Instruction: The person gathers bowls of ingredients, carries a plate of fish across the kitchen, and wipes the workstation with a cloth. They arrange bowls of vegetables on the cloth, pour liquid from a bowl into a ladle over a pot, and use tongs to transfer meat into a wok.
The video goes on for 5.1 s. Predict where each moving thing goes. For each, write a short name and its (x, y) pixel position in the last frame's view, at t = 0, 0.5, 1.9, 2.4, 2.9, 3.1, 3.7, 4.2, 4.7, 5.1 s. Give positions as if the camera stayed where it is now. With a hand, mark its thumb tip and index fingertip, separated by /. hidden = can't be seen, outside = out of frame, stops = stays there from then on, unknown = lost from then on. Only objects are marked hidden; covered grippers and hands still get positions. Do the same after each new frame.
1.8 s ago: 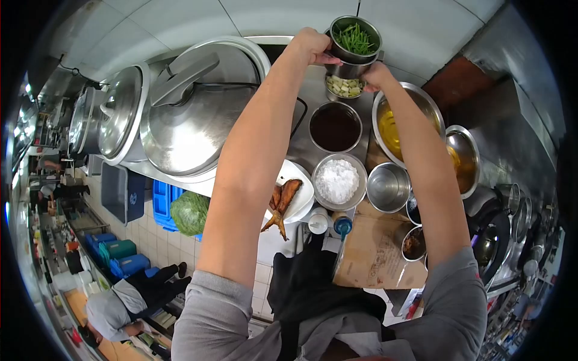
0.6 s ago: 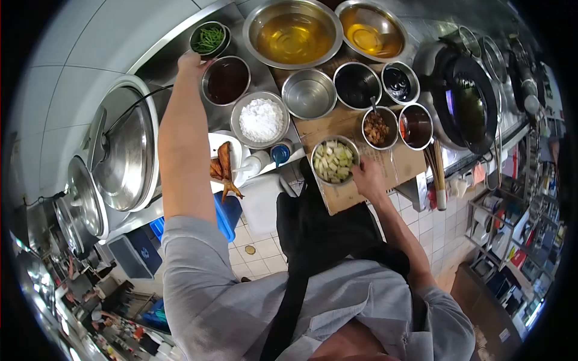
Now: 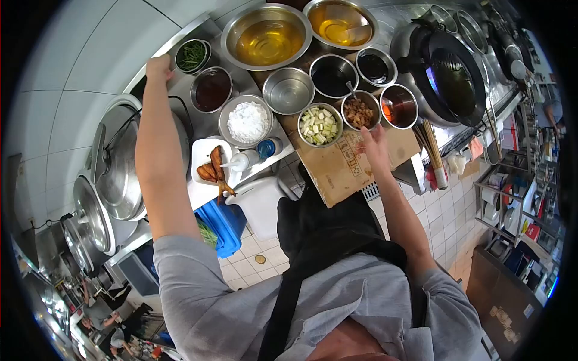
steel cup of white seasoning: hidden hidden (407, 352) (405, 347) (420, 313) (414, 283) (331, 181) (326, 171) stops
steel cup of white seasoning: hidden hidden (394, 353) (391, 346) (401, 321) (398, 296) (346, 201) stops
steel cup of white seasoning: hidden hidden (392, 355) (388, 354) (408, 336) (423, 312) (398, 194) (356, 151) stops
steel cup of ginger slices: hidden hidden (377, 354) (375, 351) (391, 339) (406, 320) (399, 222) (367, 179) stops
left hand: (167, 57)/(167, 63) (329, 158)/(327, 151) (398, 348)/(406, 345) (396, 342)/(399, 342) (403, 314)/(410, 311) (396, 290)/(404, 284) (335, 198)/(332, 188) (333, 189)/(332, 180) (329, 193)/(321, 179) (338, 222)/(337, 220)
right hand: (365, 129)/(369, 126) (384, 189)/(382, 179) (375, 357)/(382, 360) (379, 353)/(380, 352) (399, 339)/(402, 336) (413, 320)/(416, 315) (405, 215)/(404, 210) (370, 171)/(367, 166) (396, 191)/(400, 172) (400, 251)/(403, 245)

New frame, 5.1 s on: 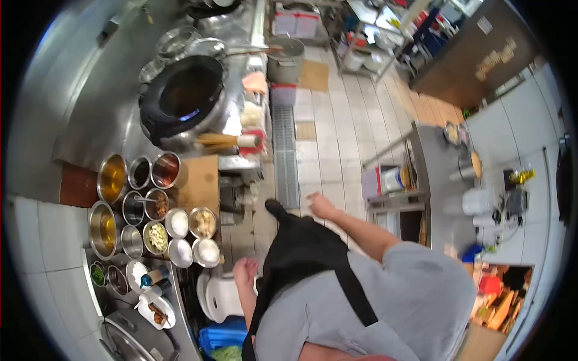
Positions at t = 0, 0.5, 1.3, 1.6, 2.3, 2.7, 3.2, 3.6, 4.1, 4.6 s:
loop of colored rubber bands: hidden hidden hidden hidden (391, 146) (355, 180) (287, 226) (258, 256) (251, 248) (241, 237)
left hand: (244, 259)/(245, 258) (250, 240)/(251, 240) (296, 215)/(294, 220) (336, 207)/(334, 211) (334, 202)/(333, 205) (347, 185)/(344, 181) (275, 239)/(269, 238) (250, 259)/(242, 257) (246, 271)/(246, 268) (233, 276)/(215, 278)
right hand: (312, 208)/(309, 201) (369, 254)/(369, 256) (404, 195)/(405, 195) (405, 187)/(405, 190) (403, 156)/(401, 156) (350, 175)/(347, 179) (301, 208)/(296, 209) (258, 229)/(252, 228) (241, 210)/(235, 213) (225, 193)/(205, 189)

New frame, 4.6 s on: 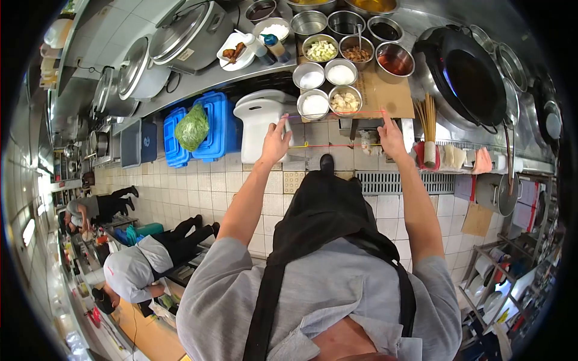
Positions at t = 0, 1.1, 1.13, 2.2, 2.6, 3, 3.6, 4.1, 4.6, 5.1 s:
loop of colored rubber bands: (334, 145) (328, 63) (329, 62) hidden hidden hidden hidden hidden hidden hidden
left hand: (290, 135)/(286, 116) (303, 62)/(302, 64) (303, 61)/(302, 63) (310, 65)/(308, 70) (289, 81)/(292, 90) (291, 83)/(302, 101) (293, 79)/(304, 98) (276, 99)/(283, 116) (249, 42)/(243, 46) (250, 34)/(249, 34)
right hand: (380, 129)/(384, 107) (354, 75)/(355, 73) (354, 76)/(356, 73) (355, 79)/(354, 64) (367, 102)/(371, 99) (350, 92)/(358, 91) (354, 74)/(362, 76) (412, 114)/(411, 111) (412, 109)/(409, 106) (408, 129)/(407, 128)

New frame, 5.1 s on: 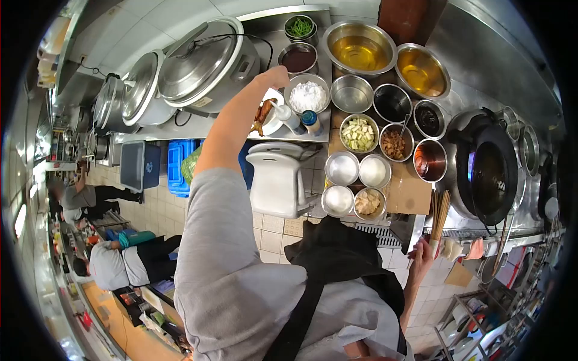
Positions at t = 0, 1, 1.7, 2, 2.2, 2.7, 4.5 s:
steel bowl of white starch: (307, 96) (304, 89) (394, 131) (419, 212) (417, 205) stops
left hand: (279, 85)/(278, 83) (288, 79)/(285, 78) (368, 115)/(365, 113) (412, 198)/(407, 194) (412, 195)/(408, 188) (289, 130)/(270, 117) (139, 8)/outside
right hand: (421, 244)/(420, 240) (321, 164)/(321, 157) (413, 204)/(408, 196) (441, 227)/(430, 220) (433, 221)/(423, 215) (350, 166)/(362, 144) outside

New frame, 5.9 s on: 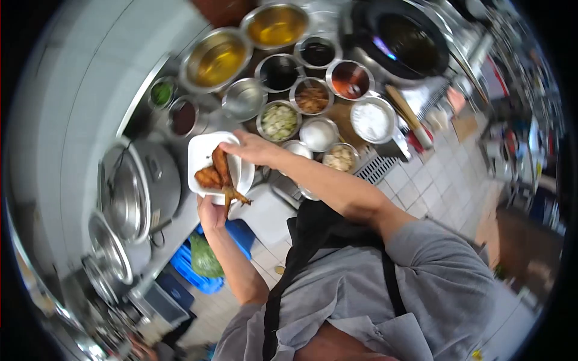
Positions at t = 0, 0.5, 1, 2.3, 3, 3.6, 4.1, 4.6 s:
white plate of fried fish: (219, 168) (427, 143) (512, 188) (552, 209) (558, 198) (555, 198) (555, 202) (554, 206)
left hand: (212, 187)/(206, 175) (398, 149)/(393, 130) (504, 178)/(503, 173) (549, 203)/(549, 203) (556, 193)/(556, 192) (553, 194)/(553, 194) (553, 198)/(552, 198) (552, 203)/(551, 202)
right hand: (221, 145)/(234, 135) (459, 143)/(445, 130) (518, 196)/(512, 191) (551, 219)/(548, 216) (559, 209)/(556, 208) (550, 211)/(549, 211) (549, 211)/(547, 211) (556, 214)/(554, 216)

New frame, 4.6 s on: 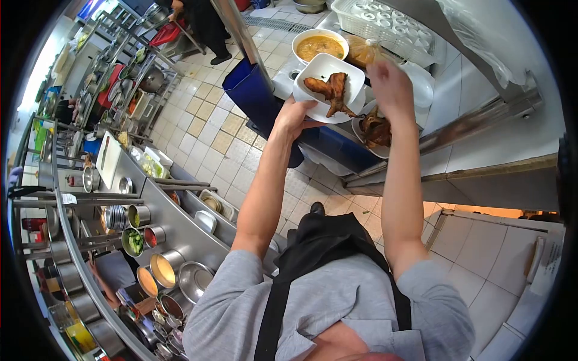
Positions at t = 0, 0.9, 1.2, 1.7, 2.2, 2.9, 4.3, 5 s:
white plate of fried fish: (330, 88) (347, 114) (347, 114) hidden hidden hidden hidden hidden
left hand: (317, 102)/(314, 92) (313, 278)/(312, 275) (330, 335)/(330, 332) outside outside outside outside outside
right hand: (370, 66)/(375, 65) (354, 255)/(350, 249) (351, 296)/(344, 292) outside outside outside outside outside

